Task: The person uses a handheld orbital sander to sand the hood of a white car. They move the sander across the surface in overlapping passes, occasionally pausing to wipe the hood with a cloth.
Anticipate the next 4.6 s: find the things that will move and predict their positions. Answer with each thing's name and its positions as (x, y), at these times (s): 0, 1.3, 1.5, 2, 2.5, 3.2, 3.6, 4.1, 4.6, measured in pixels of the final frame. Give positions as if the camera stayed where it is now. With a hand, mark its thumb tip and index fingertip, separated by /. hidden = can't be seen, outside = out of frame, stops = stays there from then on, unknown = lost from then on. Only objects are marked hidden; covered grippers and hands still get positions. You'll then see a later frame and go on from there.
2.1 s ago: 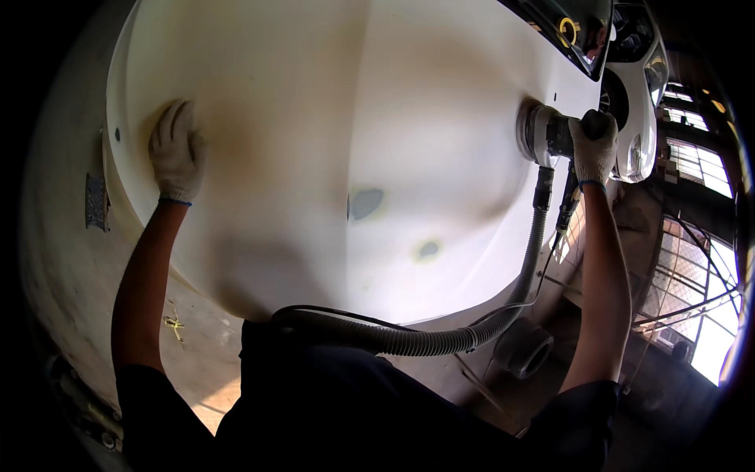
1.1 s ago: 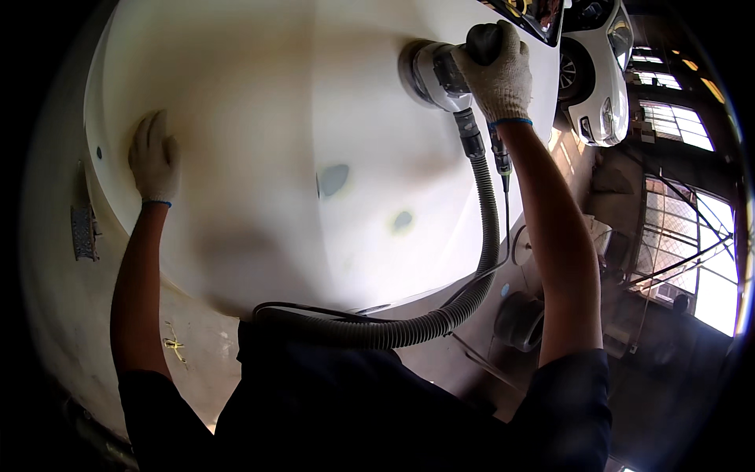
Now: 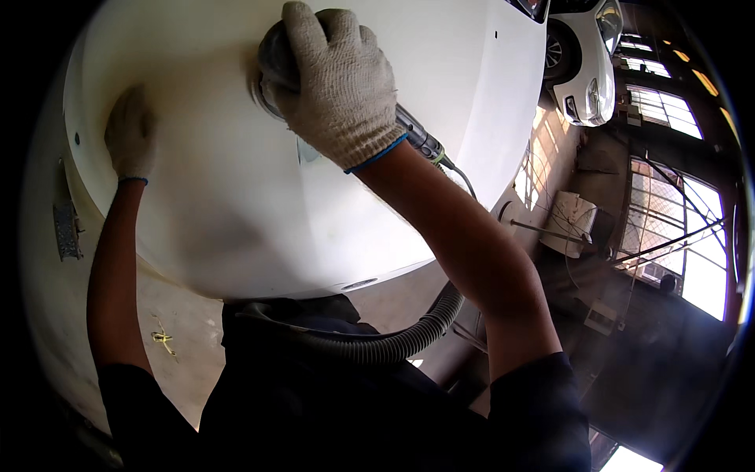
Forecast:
gray and black orbital sander: (278, 68) (458, 207) (457, 197) (486, 55) (306, 72) (405, 230) (479, 166) (437, 73) (343, 212)
gray ribbed vacuum hose with cord: (422, 334) (417, 349) (418, 346) (455, 288) (418, 314) (409, 348) (437, 340) (451, 306) (400, 365)
right hand: (288, 80)/(302, 12) (463, 221)/(505, 203) (462, 213)/(505, 192) (499, 44)/(528, 29) (316, 66)/(331, 5) (413, 262)/(439, 233) (490, 176)/(527, 155) (449, 69)/(489, 31) (356, 244)/(364, 202)

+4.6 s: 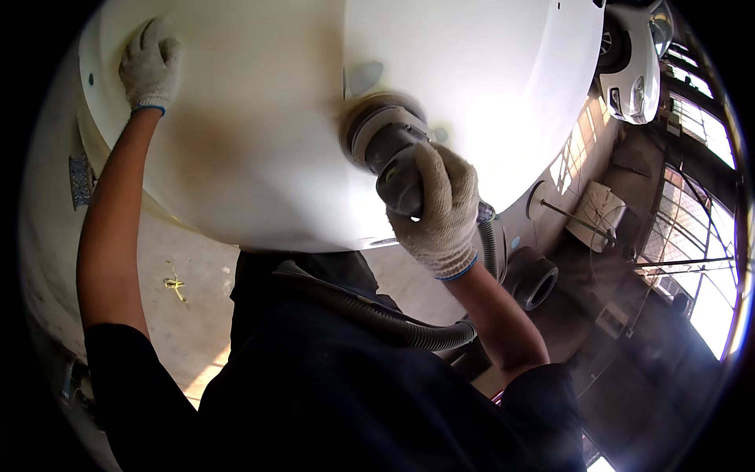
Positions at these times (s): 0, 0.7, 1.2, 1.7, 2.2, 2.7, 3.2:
gray and black orbital sander: (393, 153) (475, 224) (481, 147) (381, 256) (471, 234) (388, 236) (296, 260)
gray ribbed vacuum hose with cord: (436, 339) (404, 338) (419, 314) (443, 293) (434, 338) (475, 286) (416, 312)
left hand: (172, 37)/(159, 15) (171, 33)/(161, 11) (173, 31)/(161, 7) (167, 38)/(157, 16) (242, 169)/(227, 137) (365, 267)/(337, 223) (294, 286)/(277, 247)
right hand: (402, 192)/(422, 143) (477, 241)/(517, 234) (483, 163)/(537, 138) (374, 292)/(385, 274) (460, 253)/(494, 239) (374, 265)/(391, 236) (321, 272)/(316, 239)

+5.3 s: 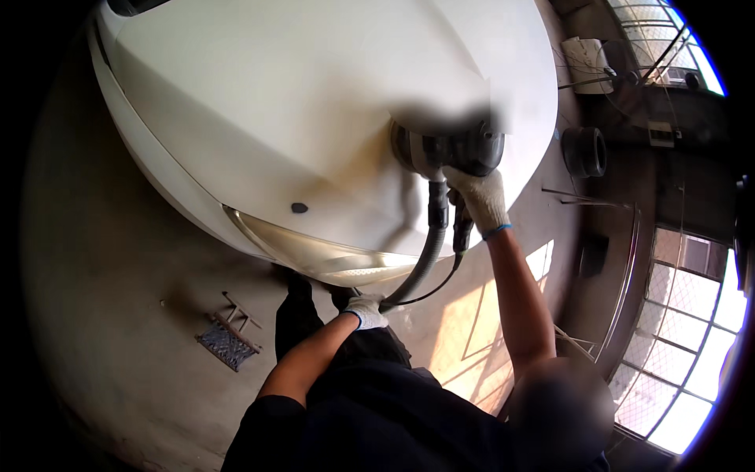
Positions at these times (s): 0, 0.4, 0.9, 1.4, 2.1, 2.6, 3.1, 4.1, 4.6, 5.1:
gray and black orbital sander: (453, 146) (472, 134) (439, 234) (519, 197) (475, 247) (518, 208) (456, 256) (299, 127) (423, 228) (460, 247)
gray ribbed vacuum hose with cord: (410, 283) (395, 295) (385, 344) (435, 303) (421, 324) (434, 303) (393, 328) (378, 281) (425, 316) (441, 321)
left hand: (386, 321)/(385, 303) (344, 323)/(342, 317) (333, 342)/(337, 331) (410, 308)/(404, 297) (407, 314)/(400, 310) (414, 307)/(409, 296) (364, 318)/(365, 312) (334, 312)/(333, 303) (385, 327)/(386, 317) (407, 330)/(407, 321)
right hand: (448, 172)/(451, 179) (476, 165)/(475, 172) (444, 262)/(449, 251) (515, 219)/(514, 222) (478, 269)/(485, 246) (514, 228)/(511, 232) (455, 281)/(468, 257) (320, 147)/(330, 150) (439, 255)/(441, 229) (463, 269)/(468, 249)

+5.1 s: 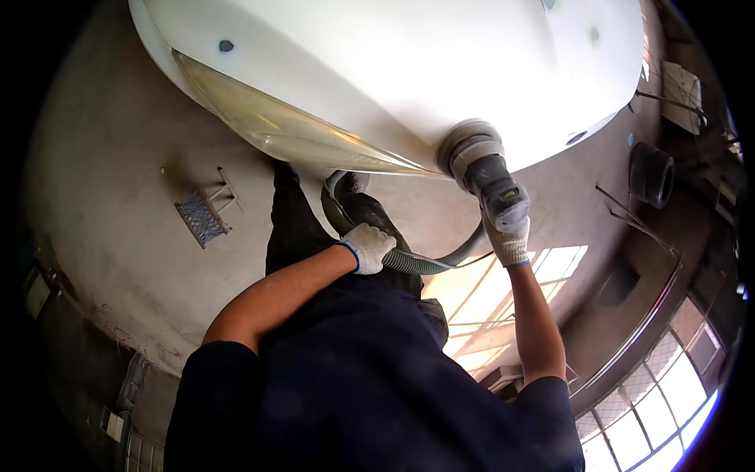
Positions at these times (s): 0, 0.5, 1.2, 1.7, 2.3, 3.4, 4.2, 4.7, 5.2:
gray and black orbital sander: (487, 175) (351, 31) hidden hidden (383, 55) hidden hidden hidden hidden
gray ribbed vacuum hose with cord: (427, 265) (414, 231) (303, 29) (331, 60) (388, 219) (224, 28) outside outside (205, 24)
left hand: (378, 258)/(383, 247) (356, 246)/(364, 228) (285, 123)/(290, 113) (284, 148)/(292, 130) (327, 214)/(331, 205) (192, 138)/(201, 117) (181, 84)/(194, 68) (187, 85)/(200, 69) (177, 119)/(190, 100)
right hand: (482, 207)/(497, 182) (387, 66)/(388, 15) unknown

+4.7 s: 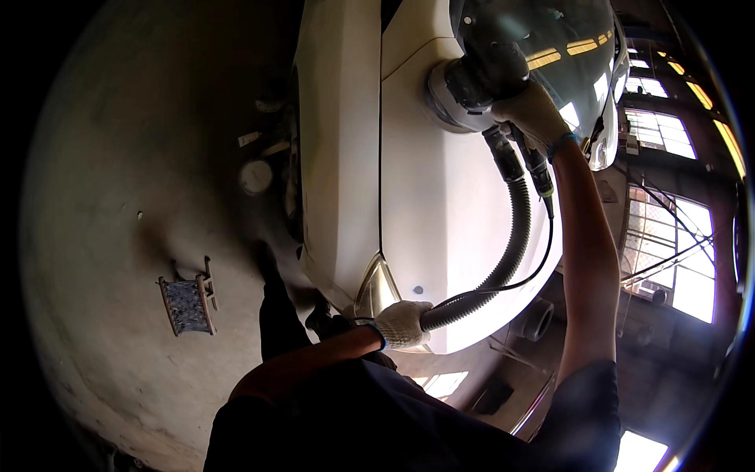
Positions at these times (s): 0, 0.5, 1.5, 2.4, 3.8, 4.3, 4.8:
gray and black orbital sander: (477, 80) (474, 130) (482, 328) (487, 80) (486, 78) (563, 179) (537, 181)
gray ribbed vacuum hose with cord: (487, 290) (466, 314) (439, 398) (438, 285) (406, 289) (431, 279) (424, 308)
left hand: (428, 330)/(429, 317) (408, 343)/(412, 330) (417, 389)/(416, 380) (372, 308)/(378, 299) (354, 297)/(355, 291) (368, 287)/(369, 271) (356, 307)/(358, 294)
right hand: (493, 107)/(496, 105) (491, 167)/(496, 168) (473, 350)/(472, 349) (491, 119)/(493, 119) (488, 115)/(497, 106) (558, 197)/(554, 202) (532, 209)/(533, 214)

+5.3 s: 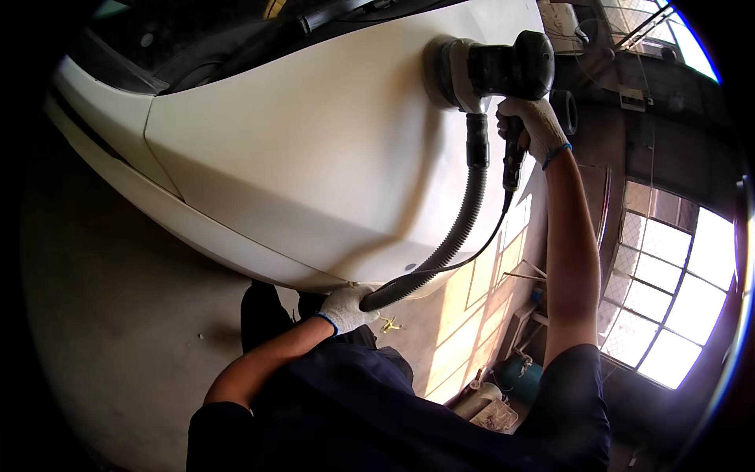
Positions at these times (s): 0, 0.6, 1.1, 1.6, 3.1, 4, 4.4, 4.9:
gray and black orbital sander: (493, 71) (489, 56) (507, 96) (515, 32) (466, 94) (410, 120) (377, 120) (396, 237)
gray ribbed vacuum hose with cord: (436, 261) (445, 257) (451, 270) (432, 231) (415, 263) (412, 302) (405, 290) (439, 321)
left hand: (379, 314)/(373, 299) (394, 312)/(389, 299) (384, 314)/(381, 305) (399, 301)/(393, 284) (348, 309)/(347, 294) (439, 84)/(435, 73) (440, 93)/(420, 81) (422, 187)/(409, 180)
right hand: (502, 103)/(502, 105) (499, 88)/(501, 90) (516, 133)/(516, 136) (518, 53)/(518, 57) (468, 140)/(473, 142) (425, 153)/(427, 138) (357, 171)/(362, 137) (408, 220)/(409, 194)

